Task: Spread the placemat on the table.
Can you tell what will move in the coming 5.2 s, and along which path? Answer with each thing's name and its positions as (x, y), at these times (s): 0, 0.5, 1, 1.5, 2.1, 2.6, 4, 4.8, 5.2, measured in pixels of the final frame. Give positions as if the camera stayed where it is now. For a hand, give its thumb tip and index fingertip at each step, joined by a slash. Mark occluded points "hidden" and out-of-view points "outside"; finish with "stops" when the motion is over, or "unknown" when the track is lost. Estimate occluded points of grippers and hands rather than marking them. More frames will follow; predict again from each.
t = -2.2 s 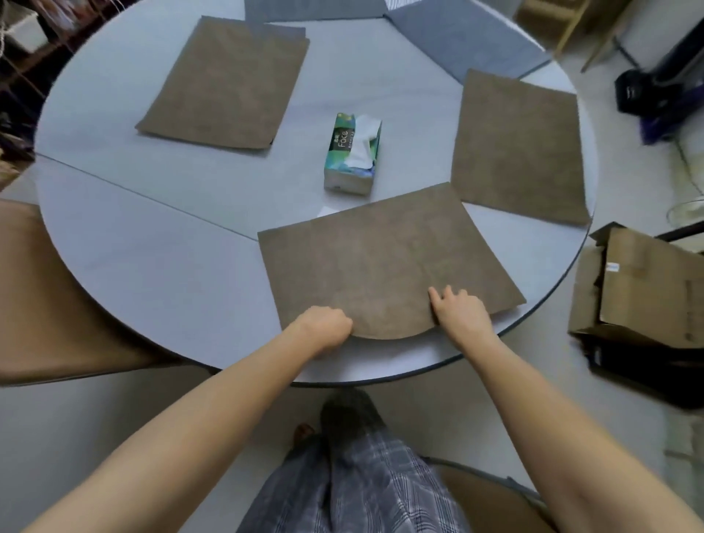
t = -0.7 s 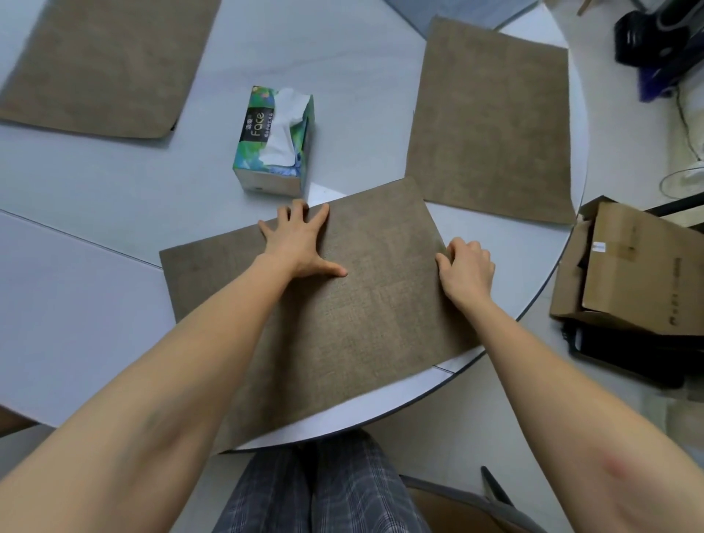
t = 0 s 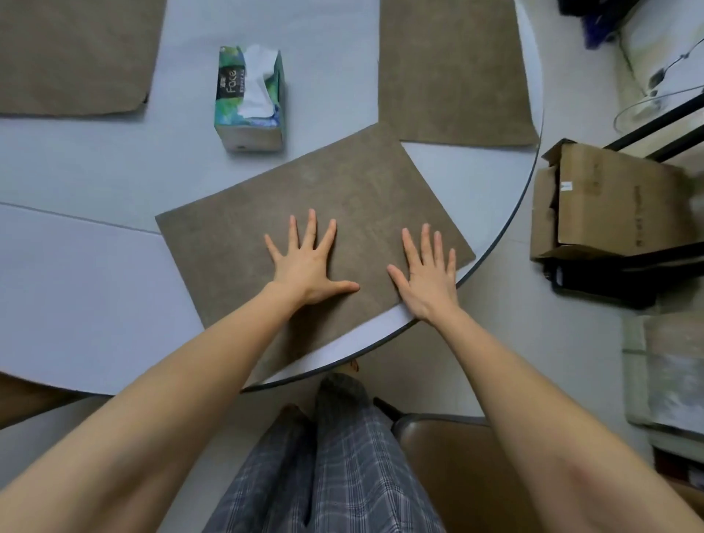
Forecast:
brown placemat: (313, 244) (319, 241) (329, 237) (328, 239) (327, 240) (325, 266) (318, 245) (344, 233) (341, 230)
left hand: (360, 286)/(333, 217) (358, 291)/(333, 223) (324, 302)/(306, 234) (324, 301)/(305, 233) (324, 300)/(305, 233) (342, 200)/(319, 164) (321, 217)/(320, 188) (243, 301)/(215, 265) (253, 325)/(231, 287)
right hand: (391, 264)/(408, 229) (393, 269)/(409, 234) (390, 266)/(408, 232) (387, 263)/(407, 230) (385, 263)/(407, 230) (362, 179)/(370, 146) (336, 227)/(349, 193) (311, 232)/(324, 201) (289, 289)/(300, 255)

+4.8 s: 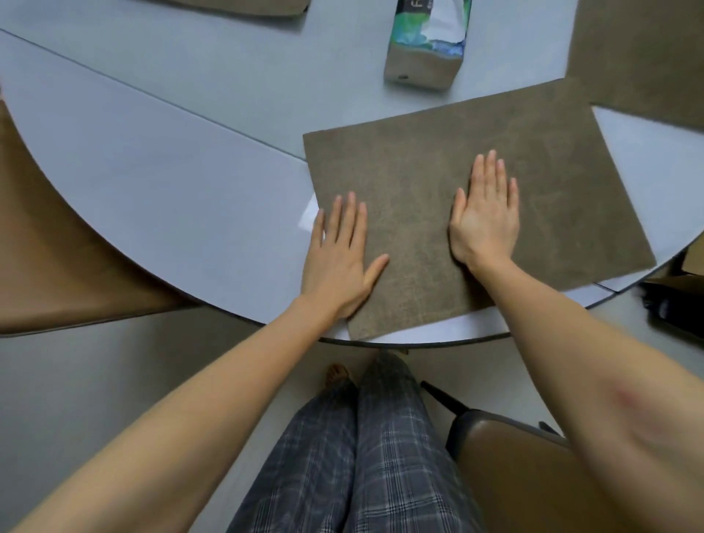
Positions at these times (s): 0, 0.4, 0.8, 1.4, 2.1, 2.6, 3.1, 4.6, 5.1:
brown placemat: (468, 203) (469, 199) (471, 199) (484, 210) stops
brown placemat: (242, 5) (242, 5) (242, 5) (242, 5) (242, 5) outside outside (184, 126) (213, 149)
left hand: (382, 251)/(355, 204) (385, 278)/(366, 232) (367, 315)/(372, 260) (161, 157)/(157, 138) (64, 33)/(82, 17) outside outside (44, 10)/(54, 22) (82, 33)/(82, 25)
right hand: (464, 190)/(487, 157) (429, 249)/(450, 213) (426, 252)/(446, 214) (306, 133)/(321, 148) (241, 31)/(260, 14) (274, 3)/outside outside outside (222, 37)/(231, 21)

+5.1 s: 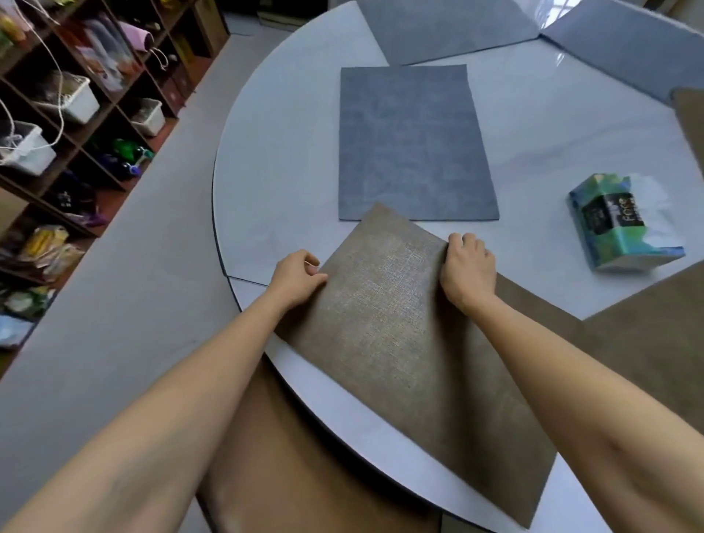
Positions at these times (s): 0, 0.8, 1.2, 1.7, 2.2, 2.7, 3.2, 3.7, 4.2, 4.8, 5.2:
brown placemat: (429, 346) (430, 350) (430, 350) (420, 341) (417, 338) (413, 340) (410, 335) (411, 335) stops
left hand: (326, 276)/(318, 266) (278, 313)/(278, 309) (294, 337)/(307, 288) (376, 364)/(390, 306) (451, 465)/(466, 370) (438, 468)/(460, 372) (434, 466)/(458, 372) (424, 384)/(447, 356) (460, 329)/(471, 303) (430, 281)/(421, 242) (350, 266)/(354, 228)
right hand: (454, 262)/(455, 246) (343, 334)/(371, 302) (343, 335)/(371, 303) (422, 373)/(454, 357) (508, 472)/(520, 503) (496, 492)/(520, 524) (511, 491)/(514, 500) (442, 406)/(472, 377) (500, 371)/(537, 350) (485, 332)/(517, 310) (482, 335)/(521, 325)

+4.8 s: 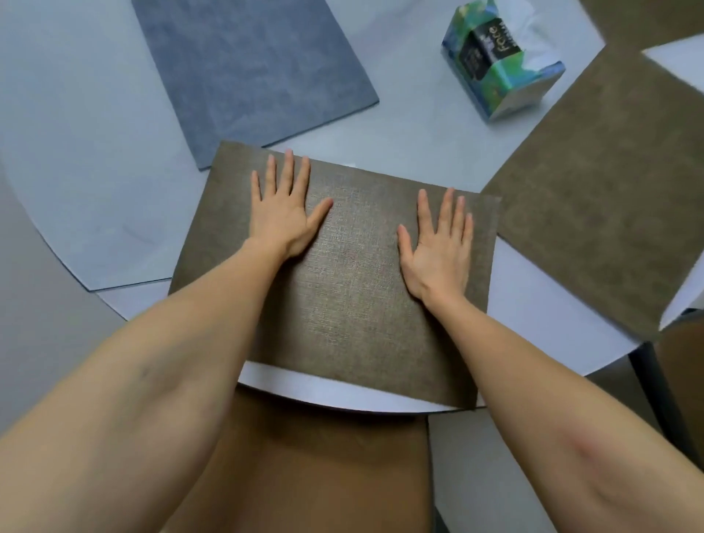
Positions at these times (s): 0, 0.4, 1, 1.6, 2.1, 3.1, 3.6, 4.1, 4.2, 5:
blue-grey placemat: (251, 66) (251, 66) (251, 66) (236, 35) (254, 42) outside (143, 44) (132, 56) (132, 57) (125, 58)
left hand: (329, 199)/(304, 159) (235, 218)/(221, 172) (170, 297)/(197, 230) (115, 86)/(145, 64) (127, 25)/(176, 2) outside outside/(69, 4) outside/(59, 18) outside/(58, 19) (12, 42)/(61, 30)
right hand: (404, 228)/(427, 193) (401, 232)/(434, 206) (223, 265)/(258, 236) (170, 133)/(214, 93) (181, 99)/(213, 70) (91, 17)/(102, 9) (33, 92)/(79, 75) (24, 111)/(73, 88) (24, 112)/(73, 90) outside/(58, 94)

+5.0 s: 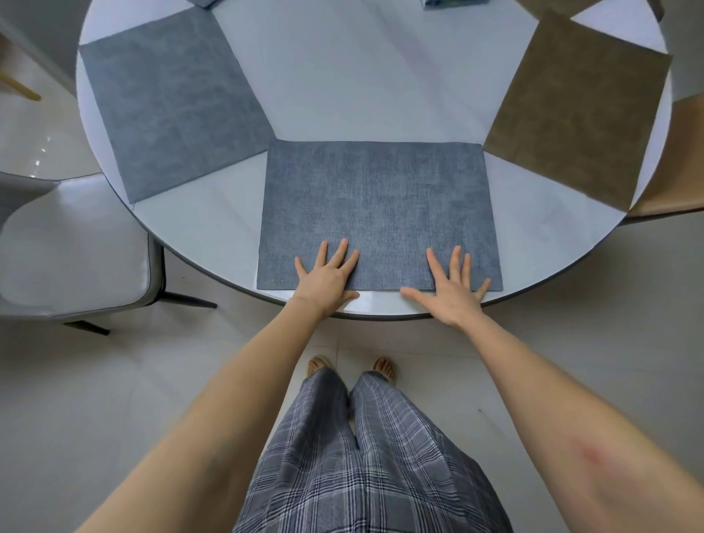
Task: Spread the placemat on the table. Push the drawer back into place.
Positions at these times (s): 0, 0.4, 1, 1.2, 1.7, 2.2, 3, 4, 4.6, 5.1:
blue-grey placemat: (378, 214) (378, 214) (377, 215) (377, 216) (371, 216) (352, 240) (377, 246) (434, 218) (375, 191) (375, 191)
left hand: (359, 290)/(355, 248) (357, 287)/(355, 249) (358, 289)/(354, 252) (362, 292)/(353, 259) (372, 257)/(359, 228) (398, 192)/(383, 162) (330, 147)/(337, 134) (285, 272)/(278, 230) (409, 294)/(406, 277) outside
right hand: (402, 290)/(429, 250) (407, 292)/(430, 251) (409, 293)/(431, 252) (407, 292)/(430, 254) (410, 260)/(415, 230) (414, 179)/(428, 152) (361, 184)/(377, 159) (321, 207)/(339, 184) (478, 349)/(477, 344) outside

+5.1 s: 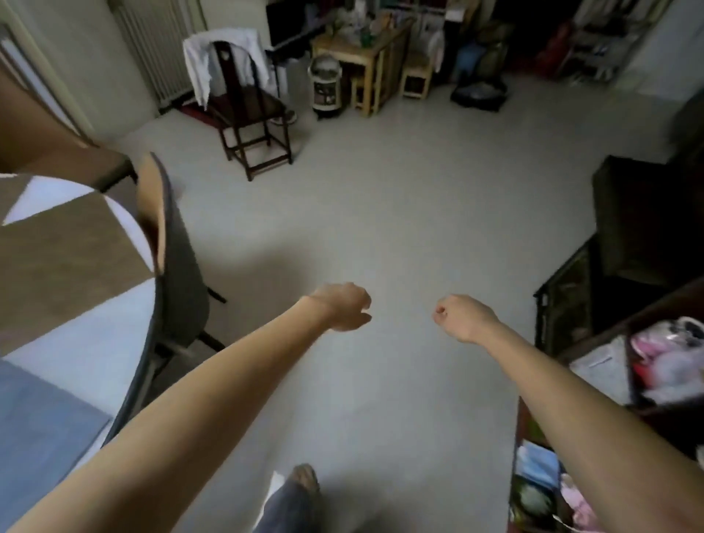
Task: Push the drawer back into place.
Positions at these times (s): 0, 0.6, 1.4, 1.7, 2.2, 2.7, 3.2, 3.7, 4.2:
dark wooden drawer: (638, 220) (638, 220) (651, 211) (649, 219) (641, 221) (661, 218) (670, 224) stops
left hand: (371, 312)/(367, 303) (546, 201)/(541, 201) (626, 183)/(616, 189) (620, 186)/(605, 194) (614, 191)/(611, 199) (650, 188)/(647, 194) outside/(685, 194) (702, 186)/(665, 205) (689, 184)/(671, 204)
right hand: (436, 313)/(441, 321) (600, 240)/(591, 252) (637, 213)/(619, 224) (632, 218)/(619, 222) (618, 217)/(612, 215) (653, 216)/(655, 213) outside/(700, 232) (690, 223)/(678, 228) (695, 219)/(685, 222)

